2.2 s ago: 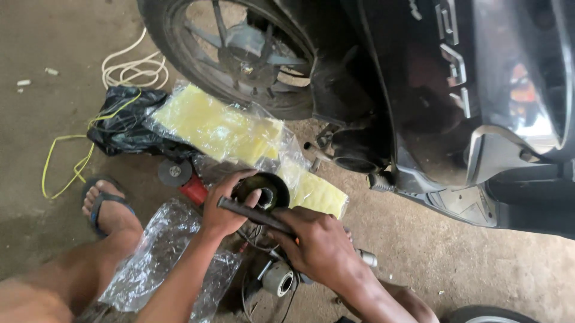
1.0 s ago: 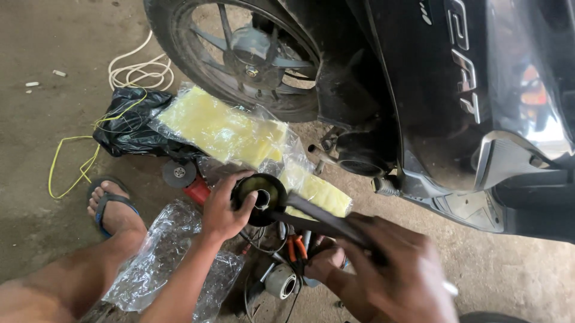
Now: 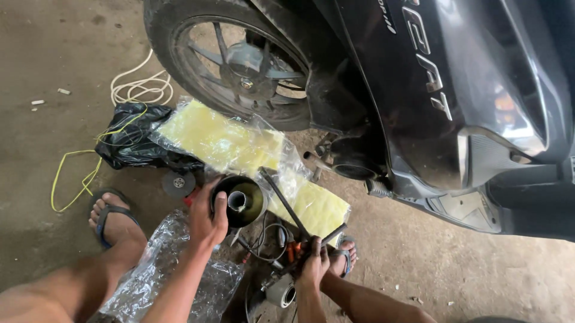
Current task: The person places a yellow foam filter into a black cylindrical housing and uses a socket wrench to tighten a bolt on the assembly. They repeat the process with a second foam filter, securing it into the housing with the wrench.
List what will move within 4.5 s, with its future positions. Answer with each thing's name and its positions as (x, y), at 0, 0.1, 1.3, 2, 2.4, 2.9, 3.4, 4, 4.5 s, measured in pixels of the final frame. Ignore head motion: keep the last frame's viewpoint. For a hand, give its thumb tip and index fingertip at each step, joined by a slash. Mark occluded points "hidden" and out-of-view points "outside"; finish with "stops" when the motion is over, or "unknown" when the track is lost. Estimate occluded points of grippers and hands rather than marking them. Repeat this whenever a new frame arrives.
black cylindrical housing: (238, 201) (238, 201) (253, 211) (257, 205) (249, 206) (244, 205) hidden hidden (244, 204)
T-handle socket wrench: (296, 221) (295, 220) (276, 268) stops
yellow foam sheet: (313, 208) (313, 208) (316, 198) (324, 197) (291, 192) (292, 197) (303, 189) (308, 190) (320, 193)
small clear plastic bag: (311, 206) (311, 206) (314, 196) (322, 193) (288, 190) (290, 201) (300, 194) (304, 194) (313, 196)
left hand: (221, 195)/(223, 179) (221, 196)/(222, 178) (233, 206)/(235, 187) (247, 195)/(245, 178) (250, 201)/(243, 185) (254, 195)/(249, 192) (260, 205)/(255, 201) (258, 204)/(255, 198) (249, 198)/(245, 185)
right hand: (321, 239)/(312, 240) (316, 238)/(308, 238) (338, 235)/(345, 229) (302, 212)/(310, 211) (282, 221)/(275, 202) (301, 188)/(294, 181) (297, 191)/(287, 198) (289, 201)/(285, 200) (310, 207)/(306, 205)

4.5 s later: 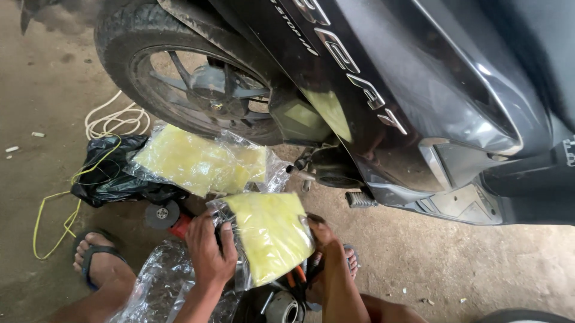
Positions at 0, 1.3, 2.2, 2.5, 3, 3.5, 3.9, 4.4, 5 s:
black cylindrical housing: (221, 233) (230, 234) (239, 249) (223, 233) (234, 241) (245, 245) (238, 241) (242, 244) (232, 234)
yellow foam sheet: (270, 235) (340, 238) (314, 210) (293, 215) (254, 216) (266, 204) (309, 195) (298, 223) (276, 217)
small clear plastic bag: (262, 240) (261, 253) (265, 266) (267, 268) (267, 276) (273, 271) (262, 266) (265, 274) (271, 282)
left hand: (226, 226)/(221, 212) (220, 223)/(220, 210) (220, 235)/(226, 209) (234, 227)/(228, 210) (249, 228)/(243, 224) (263, 256)/(253, 215) (218, 230)/(232, 214) (216, 229)/(238, 218) (251, 230)/(245, 216)
right hand: (303, 219)/(300, 216) (346, 237)/(350, 228) (383, 227)/(395, 218) (343, 221)/(351, 215) (262, 217)/(270, 205) (271, 211)/(279, 190) (329, 196)/(332, 179) (317, 217)/(317, 204) (299, 220)/(307, 193)

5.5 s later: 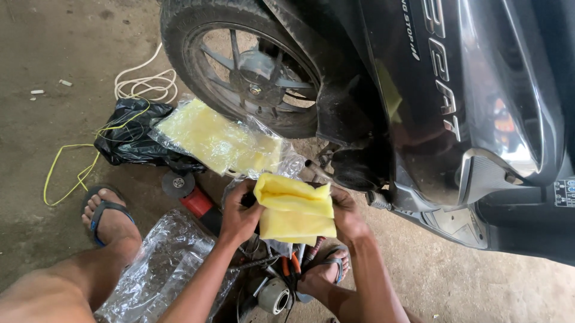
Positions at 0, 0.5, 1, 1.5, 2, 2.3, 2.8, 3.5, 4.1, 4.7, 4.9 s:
black cylindrical housing: (251, 201) (260, 209) (266, 208) (263, 210) (247, 201) (248, 197) (256, 202) (264, 199) (263, 206) (273, 204) (268, 204)
yellow foam sheet: (295, 208) (305, 209) (315, 188) (320, 194) (276, 217) (273, 217) (294, 216) (296, 208) (283, 195) (292, 188) (302, 185)
small clear plastic bag: (280, 247) (278, 241) (274, 234) (267, 210) (266, 217) (266, 222) (265, 229) (287, 234) (310, 208) stops
left hand: (271, 193)/(268, 188) (266, 197)/(270, 187) (254, 191)/(269, 184) (235, 190)/(253, 184) (236, 194)/(256, 182) (267, 210)/(261, 183) (258, 199)/(269, 182) (282, 212)/(275, 198) (266, 197)/(271, 194) (270, 210)/(271, 180) (268, 196)/(274, 177)
right hand: (320, 198)/(317, 193) (322, 201)/(321, 176) (341, 193)/(340, 178) (346, 196)/(344, 181) (293, 219)/(301, 203) (289, 219)/(289, 204) (309, 220)/(314, 204) (311, 210)/(314, 194) (269, 220)/(292, 185) (297, 203)/(304, 181) (302, 196)/(314, 182)

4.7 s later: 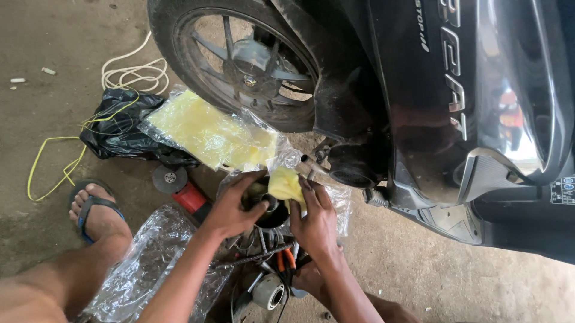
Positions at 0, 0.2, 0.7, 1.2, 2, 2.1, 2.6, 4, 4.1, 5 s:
black cylindrical housing: (267, 203) (262, 203) (269, 195) (272, 198) (270, 192) (271, 191) (262, 183) (274, 199) (272, 199) (261, 185)
yellow foam sheet: (287, 185) (297, 182) (266, 222) (258, 231) (265, 218) (265, 219) (270, 201) (282, 205) (282, 205) (265, 196)
left hand: (264, 209)/(265, 177) (262, 195)/(268, 174) (267, 201)/(273, 179) (273, 203)/(277, 185) (271, 194)/(273, 177) (270, 195)/(273, 179) (262, 181)/(259, 167) (271, 193)/(269, 176) (270, 193)/(269, 176) (259, 178)/(251, 162)
right hand: (292, 201)/(299, 179) (297, 194)/(310, 179) (279, 230)/(276, 214) (270, 232)/(267, 223) (270, 223)/(277, 217) (269, 224)/(275, 218) (275, 237)/(276, 207) (267, 250)/(277, 244) (266, 250)/(277, 243) (265, 256)/(265, 249)

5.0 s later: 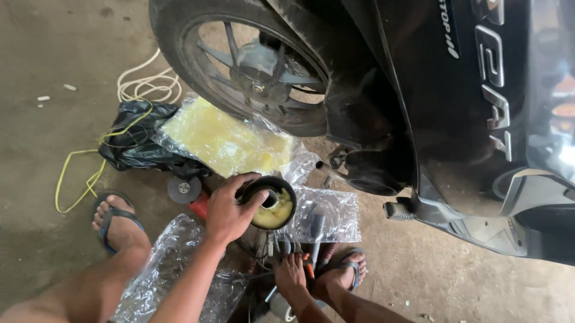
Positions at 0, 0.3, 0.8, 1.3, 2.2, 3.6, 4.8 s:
black cylindrical housing: (270, 202) (235, 186) (234, 197) (282, 214) (290, 220) (300, 228) (287, 228)
T-handle socket wrench: (259, 275) (290, 253) (309, 267) outside hidden (285, 297) outside
yellow foam sheet: (274, 214) (238, 196) (239, 208) (283, 226) hidden hidden hidden
left hand: (267, 195)/(258, 177) (231, 180)/(224, 162) (228, 192)/(219, 173) (279, 206)/(273, 186) (292, 219)/(284, 197) (293, 226)/(295, 202) (282, 223)/(278, 212)
right hand: (278, 267)/(278, 260) (295, 276)/(297, 265) (331, 252)/(325, 241) outside/(562, 309) (313, 321)/(346, 291) (343, 251)/(342, 230) (328, 276)/(334, 239)

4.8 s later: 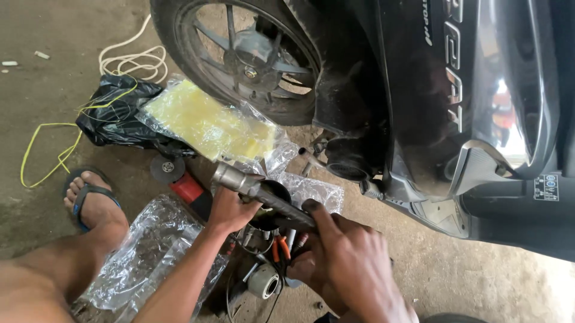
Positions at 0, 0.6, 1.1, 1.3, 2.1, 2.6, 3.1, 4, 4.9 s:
black cylindrical housing: (269, 203) (271, 196) (261, 203) (270, 202) (268, 213) (275, 218) (274, 215) (273, 210) (268, 210)
T-handle socket wrench: (292, 214) (258, 220) (299, 203) (275, 207) (313, 204) (291, 217) (304, 235) (295, 223) (302, 204)
left hand: (265, 197)/(261, 188) (271, 189)/(264, 175) (261, 194)/(257, 180) (274, 193)/(269, 179) (262, 198)/(266, 195) (258, 202)/(259, 202) (272, 212)/(264, 189) (258, 192)/(256, 188) (255, 191)/(257, 186)
right hand: (308, 235)/(314, 203) (282, 223)/(283, 213) (323, 221)/(322, 189) (299, 218)/(298, 205) (335, 218)/(336, 197) (297, 251)/(315, 214) (302, 258)/(321, 234) (303, 250)/(313, 221) (322, 226)/(326, 203)

